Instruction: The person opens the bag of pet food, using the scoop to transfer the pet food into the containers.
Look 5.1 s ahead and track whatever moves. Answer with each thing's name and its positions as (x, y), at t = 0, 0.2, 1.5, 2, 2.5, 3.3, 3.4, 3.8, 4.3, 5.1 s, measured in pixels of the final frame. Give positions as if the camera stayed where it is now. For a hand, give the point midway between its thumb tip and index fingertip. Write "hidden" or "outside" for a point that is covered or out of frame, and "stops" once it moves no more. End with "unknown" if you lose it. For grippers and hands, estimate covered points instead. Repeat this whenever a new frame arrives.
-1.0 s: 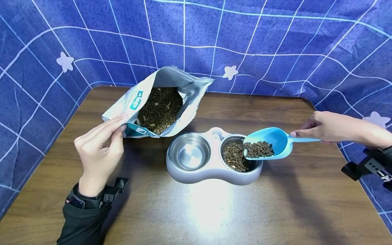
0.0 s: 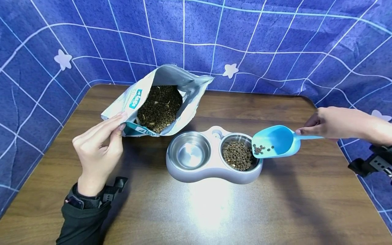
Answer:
light blue plastic scoop: (282, 141) (283, 141) (276, 122) (257, 102) (241, 84) (200, 86) (196, 88) (187, 88) (176, 89) (169, 95)
right hand: (300, 138) (297, 138) (294, 116) unknown

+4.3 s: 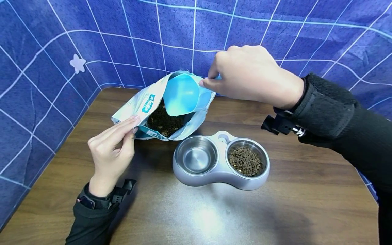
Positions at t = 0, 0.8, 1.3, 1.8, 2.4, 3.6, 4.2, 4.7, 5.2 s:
light blue plastic scoop: (187, 94) (181, 100) (181, 102) (180, 105) (180, 106) (176, 112) (166, 115) (164, 113) (169, 110)
right hand: (201, 82) (195, 93) (190, 95) (182, 95) (183, 101) (179, 105) (171, 107) (173, 104) (180, 102)

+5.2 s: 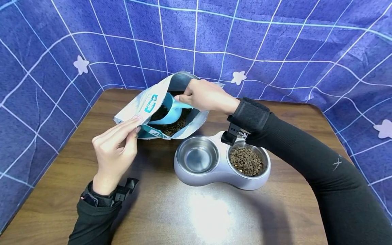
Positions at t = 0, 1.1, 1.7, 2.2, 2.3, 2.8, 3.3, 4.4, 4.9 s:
light blue plastic scoop: (171, 110) (184, 101) (190, 96) (196, 95) (197, 95) (203, 94) (213, 95) (245, 103) (256, 108)
right hand: (182, 102) (204, 99) (214, 94) (222, 91) (223, 91) (234, 90) (248, 89) (274, 102) (286, 107)

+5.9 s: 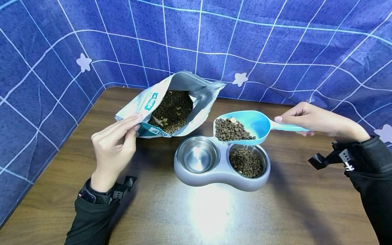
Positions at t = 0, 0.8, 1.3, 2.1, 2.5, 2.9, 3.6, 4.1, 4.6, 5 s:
light blue plastic scoop: (254, 127) (236, 142) (229, 146) (224, 145) (225, 142) (226, 140) (218, 137) (219, 140) (242, 134) (260, 119)
right hand: (277, 126) (256, 138) (248, 140) (242, 137) (240, 136) (235, 134) (234, 136) (233, 135) (264, 133) (286, 117)

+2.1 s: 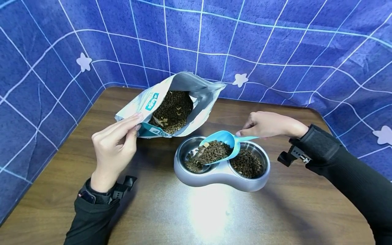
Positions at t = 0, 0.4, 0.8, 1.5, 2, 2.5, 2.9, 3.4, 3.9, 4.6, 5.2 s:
light blue plastic scoop: (225, 145) (225, 142) (227, 140) (219, 138) (220, 141) (243, 135) (260, 119) (254, 101) (228, 95) (198, 91) (181, 99)
right hand: (243, 137) (240, 136) (236, 135) (235, 136) (234, 135) (265, 133) (287, 118) (284, 101) (250, 90) (212, 82) (191, 96)

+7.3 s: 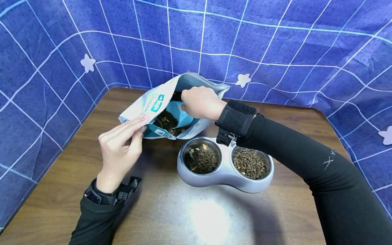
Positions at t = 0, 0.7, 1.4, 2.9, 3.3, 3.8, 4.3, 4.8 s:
light blue plastic scoop: (179, 113) (171, 115) (172, 109) (194, 100) (201, 94) (212, 96) (230, 95) (255, 96)
right hand: (181, 109) (175, 107) (183, 101) (220, 102) (233, 93) (248, 97) (263, 98) (282, 98)

